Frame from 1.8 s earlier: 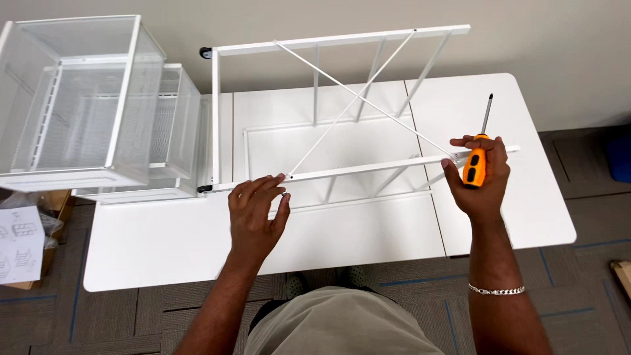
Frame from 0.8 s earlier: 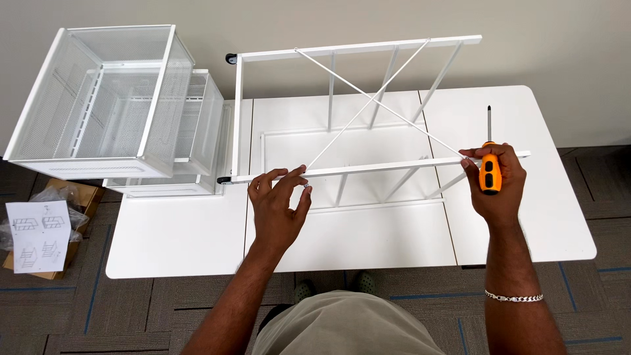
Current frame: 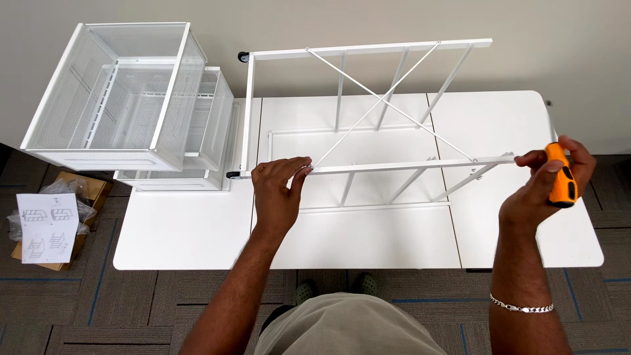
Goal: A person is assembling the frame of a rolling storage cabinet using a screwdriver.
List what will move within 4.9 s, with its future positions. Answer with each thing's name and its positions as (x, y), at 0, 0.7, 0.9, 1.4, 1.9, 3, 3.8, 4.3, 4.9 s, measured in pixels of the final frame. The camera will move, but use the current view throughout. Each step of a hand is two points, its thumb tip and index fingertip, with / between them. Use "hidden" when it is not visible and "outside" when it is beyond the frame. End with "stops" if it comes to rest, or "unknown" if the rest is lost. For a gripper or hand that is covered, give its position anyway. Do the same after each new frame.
orange-handled screwdriver: (558, 163) (392, 169) (371, 155) (356, 148) (351, 144) (329, 134) (329, 136) (325, 131) (322, 134)
right hand: (554, 161)/(558, 145) (381, 165)/(382, 162) (356, 153)/(358, 155) (342, 151)/(343, 152) (340, 147)/(339, 146) (313, 139)/(325, 143) (314, 141)/(326, 143) (308, 137)/(321, 139) (302, 140)/(320, 142)

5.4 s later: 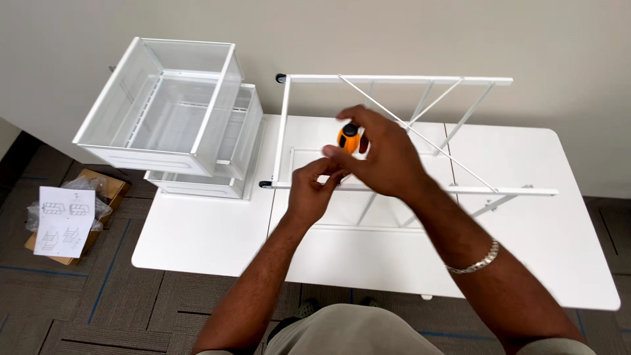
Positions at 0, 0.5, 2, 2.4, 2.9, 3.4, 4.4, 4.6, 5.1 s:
orange-handled screwdriver: (348, 141) (350, 149) (339, 147) (344, 148) (336, 149) (339, 150) (344, 150) (348, 153) (532, 175)
left hand: (343, 174)/(345, 169) (351, 168)/(340, 151) (340, 161)/(336, 135) (343, 163)/(338, 138) (336, 161)/(339, 140) (336, 162)/(341, 140) (345, 174)/(336, 147) (346, 186)/(344, 162) (344, 187)/(345, 176)
right hand: (331, 152)/(342, 129) (335, 140)/(356, 131) (337, 141)/(333, 122) (338, 141)/(342, 120) (342, 136)/(330, 125) (340, 136)/(335, 122) (328, 143)/(346, 129) (333, 142)/(353, 131) (600, 135)/(596, 143)

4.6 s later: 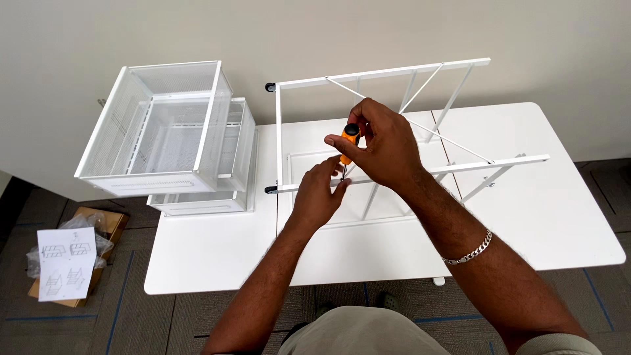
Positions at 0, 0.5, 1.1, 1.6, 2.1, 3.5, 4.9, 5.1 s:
orange-handled screwdriver: (348, 147) (524, 142) (599, 220) (578, 253) (591, 238) outside outside outside
small silver screw: hidden hidden hidden hidden hidden (559, 182) (570, 171) (578, 167)
left hand: (349, 181)/(343, 159) (347, 182)/(346, 172) (502, 221)/(501, 212) (486, 188)/(477, 187) (500, 186)/(497, 187) (548, 179)/(552, 183) (544, 169)/(559, 186) (551, 210)/(545, 207)
right hand: (333, 138)/(350, 125) (581, 96)/(578, 104) (623, 195)/(593, 198) (589, 227)/(566, 233) (614, 217)/(589, 222) outside outside outside

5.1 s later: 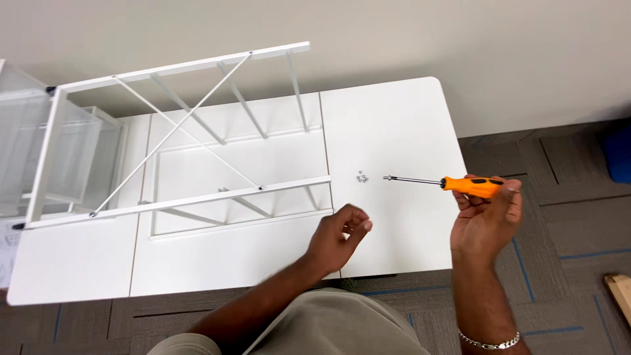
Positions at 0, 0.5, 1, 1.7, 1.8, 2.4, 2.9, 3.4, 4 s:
orange-handled screwdriver: (456, 184) (382, 154) (311, 147) (298, 154) (296, 153) (261, 162) (226, 169) (236, 154) (234, 158)
small silver screw: (386, 178) (319, 183) (270, 180) (264, 182) (263, 182) (248, 188) (238, 192) (249, 191) (247, 192)
left hand: (365, 224)/(364, 219) (265, 189)/(261, 176) (267, 185)/(267, 175) (266, 185)/(267, 175) (266, 185)/(267, 175) (263, 186)/(265, 177) (262, 185)/(263, 176) (257, 190)/(252, 168) (246, 170)/(246, 150)
right hand: (518, 185)/(493, 180) (437, 129)/(419, 130) (346, 114)/(342, 110) (325, 123)/(327, 117) (324, 124)/(326, 117) (263, 148)/(276, 131) (226, 159)/(221, 145) (208, 145)/(245, 143) (217, 149)/(216, 131)

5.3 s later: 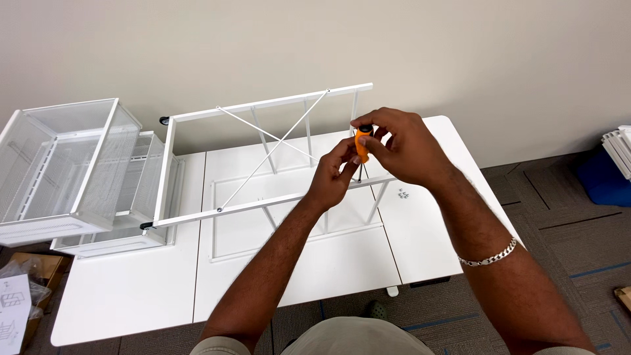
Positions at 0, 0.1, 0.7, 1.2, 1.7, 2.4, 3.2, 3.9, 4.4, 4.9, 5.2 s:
orange-handled screwdriver: (363, 149) (365, 149) (364, 147) (358, 146) (359, 146) (369, 148) (362, 148) (396, 111) (402, 98) (382, 99) (406, 108)
left hand: (362, 157)/(366, 139) (371, 161)/(363, 134) (364, 161)/(357, 132) (359, 158)/(360, 135) (362, 157)/(364, 134) (371, 165)/(365, 143) (366, 163)/(360, 145) (322, 197)/(315, 187) (235, 218)/(226, 218) (229, 202)/(228, 206) (199, 178)/(202, 180)
right hand: (362, 140)/(356, 123) (360, 140)/(363, 124) (357, 140)/(358, 117) (362, 133)/(359, 119) (363, 137)/(357, 119) (358, 139)/(364, 128) (354, 140)/(368, 126) (401, 91)/(395, 97) (382, 83)/(387, 88) (366, 85)/(370, 88) (393, 99)/(394, 101)

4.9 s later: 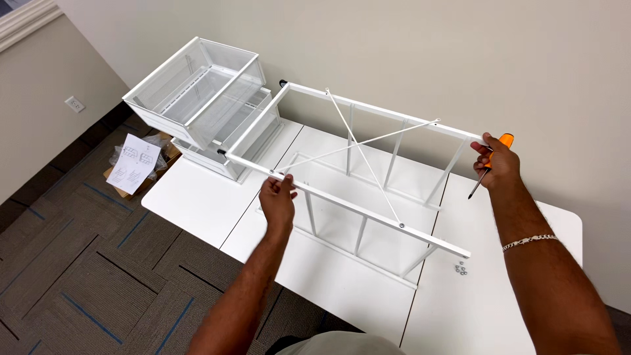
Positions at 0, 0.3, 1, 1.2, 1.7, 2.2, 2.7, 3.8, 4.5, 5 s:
orange-handled screwdriver: (495, 158) (517, 181) (449, 305) (420, 310) (406, 307) (459, 241) (414, 134) (453, 247) (417, 260) (471, 330)
white metal cabinet frame: (350, 173) (355, 171) (347, 185) (342, 187) (337, 186) (338, 185) (335, 184) (363, 187) (363, 185) (363, 181)
left hand: (287, 176)/(285, 178) (276, 144)/(277, 147) (294, 120)/(299, 121) (298, 116)/(304, 118) (299, 117)/(305, 119) (231, 191)/(237, 185) (264, 249)/(252, 235) (287, 120)/(290, 119) (311, 111)/(314, 108) (246, 179)/(250, 184)
right hand: (484, 135)/(487, 139) (506, 164)/(507, 166) (425, 288)/(429, 295) (397, 295)/(404, 306) (384, 296)/(390, 305) (442, 217)/(439, 221) (403, 111)/(403, 120) (470, 220)/(453, 226) (432, 234)/(427, 239) (495, 324)/(488, 317)

